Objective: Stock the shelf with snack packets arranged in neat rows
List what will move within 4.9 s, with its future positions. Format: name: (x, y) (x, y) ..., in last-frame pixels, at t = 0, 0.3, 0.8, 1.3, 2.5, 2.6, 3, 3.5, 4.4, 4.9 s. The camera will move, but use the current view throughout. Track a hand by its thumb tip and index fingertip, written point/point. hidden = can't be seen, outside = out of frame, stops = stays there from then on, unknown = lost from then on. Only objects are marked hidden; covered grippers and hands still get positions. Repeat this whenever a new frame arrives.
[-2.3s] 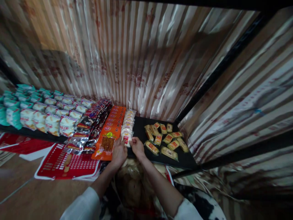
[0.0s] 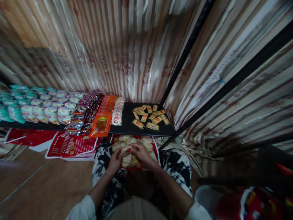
round white pastry packet with red label: (127, 150) (127, 146) (124, 141) (118, 137) (117, 124) stops
left hand: (123, 153)/(124, 149) (120, 147)/(121, 145) (121, 145)/(120, 142) (113, 136)/(115, 129) (115, 128)/(118, 124) (116, 132)/(119, 131) (118, 151)/(123, 149) (123, 142)/(125, 135) (127, 147)/(129, 142) (127, 149)/(131, 146)
right hand: (132, 150)/(128, 146) (131, 146)/(130, 146) (127, 145)/(128, 146) (122, 137)/(124, 132) (121, 124)/(123, 123) (124, 128)/(125, 127) (126, 151)/(126, 147) (130, 141)/(127, 137) (134, 150)/(128, 146) (135, 149)/(131, 146)

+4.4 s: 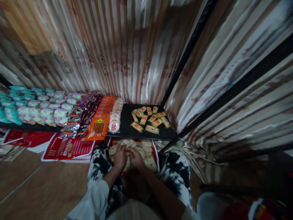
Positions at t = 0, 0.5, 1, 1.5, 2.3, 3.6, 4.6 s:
round white pastry packet with red label: hidden (129, 153) (130, 145) (131, 139) (130, 113) (129, 102) (128, 102)
left hand: (125, 151)/(127, 145) (124, 154)/(128, 150) (125, 146)/(125, 142) (127, 144)/(124, 140) (126, 110)/(126, 105) unknown
right hand: (132, 155)/(125, 150) (132, 153)/(129, 150) (136, 143)/(133, 143) (134, 142)/(135, 143) (133, 114)/(133, 113) (132, 103)/(133, 104) (137, 145)/(134, 141)

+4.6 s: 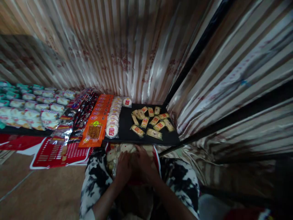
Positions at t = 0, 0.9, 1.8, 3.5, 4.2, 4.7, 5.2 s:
round white pastry packet with red label: hidden hidden (120, 154) (127, 135) (129, 105) stops
left hand: (128, 163)/(131, 154) (113, 160)/(114, 151) (115, 159)/(118, 153) unknown
right hand: (137, 151)/(133, 147) (121, 156)/(118, 150) (125, 157)/(121, 149) (132, 136)/(131, 134) (134, 107)/(133, 106) stops

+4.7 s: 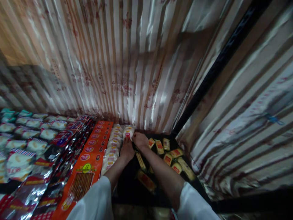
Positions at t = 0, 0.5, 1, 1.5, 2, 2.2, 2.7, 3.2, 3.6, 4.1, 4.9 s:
round white pastry packet with red label: hidden hidden hidden hidden outside outside outside outside outside outside (138, 200)
left hand: (130, 147)/(130, 139) (131, 151)/(133, 144) outside outside outside outside outside outside outside outside (132, 212)/(130, 189)
right hand: (133, 137)/(133, 137) (134, 140)/(134, 137) (158, 213)/(152, 206) outside outside outside outside outside outside outside (145, 203)/(147, 190)

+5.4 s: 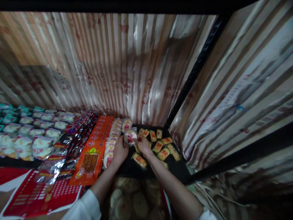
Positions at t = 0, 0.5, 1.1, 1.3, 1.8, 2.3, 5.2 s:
round white pastry packet with red label: (130, 137) (126, 130) stops
yellow snack bar packet with orange label: (140, 161) (140, 161) (143, 164) (147, 166) (147, 161) (145, 159) (145, 159)
left hand: (127, 145)/(126, 136) (130, 142)/(131, 134) (137, 151)/(137, 144) (141, 151)/(141, 145) (140, 153)/(141, 148) (137, 219)/(141, 207) (124, 196)/(123, 186)
right hand: (134, 139)/(134, 138) (131, 133)/(131, 131) (134, 138)/(135, 134) (138, 137)/(139, 135) (144, 140)/(142, 135) (153, 210)/(148, 199) unknown

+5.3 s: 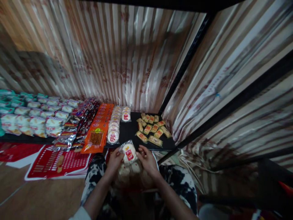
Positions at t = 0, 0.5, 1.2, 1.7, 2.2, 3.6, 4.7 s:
round white pastry packet with red label: (129, 153) (129, 128) (126, 120) stops
round white pastry packet with red label: hidden hidden hidden hidden hidden (141, 169) (129, 129)
left hand: (126, 153)/(125, 149) (125, 130)/(123, 125) (127, 126)/(127, 122) (131, 132)/(133, 128) (147, 175)/(152, 173) (139, 164)/(138, 159) (125, 134)/(125, 126)
right hand: (137, 153)/(139, 147) (134, 129)/(134, 128) (131, 121)/(131, 121) (136, 128)/(134, 126) (155, 165)/(151, 164) (146, 165)/(145, 166) (133, 129)/(132, 130)

